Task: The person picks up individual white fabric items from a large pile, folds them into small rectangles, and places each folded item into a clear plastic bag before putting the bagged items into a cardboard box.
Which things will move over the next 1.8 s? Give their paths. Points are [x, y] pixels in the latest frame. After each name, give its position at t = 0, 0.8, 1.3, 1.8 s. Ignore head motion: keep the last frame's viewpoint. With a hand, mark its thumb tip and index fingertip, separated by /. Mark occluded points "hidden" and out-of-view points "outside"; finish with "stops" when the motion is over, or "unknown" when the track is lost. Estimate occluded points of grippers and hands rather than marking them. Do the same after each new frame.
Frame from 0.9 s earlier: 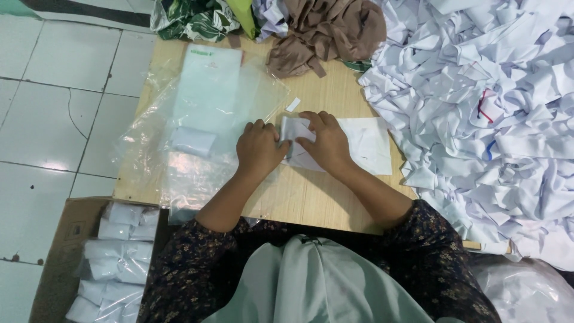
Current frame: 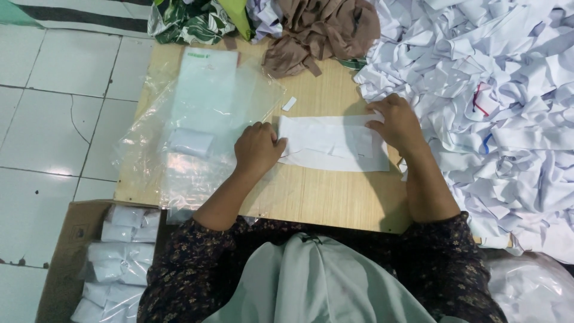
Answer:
left hand: [282, 141]/[273, 141] [298, 142]/[294, 141] [308, 147]/[307, 142] [308, 148]/[308, 141]
right hand: [371, 122]/[369, 107] [369, 121]/[373, 118] [372, 139]/[374, 117] [338, 142]/[334, 121]

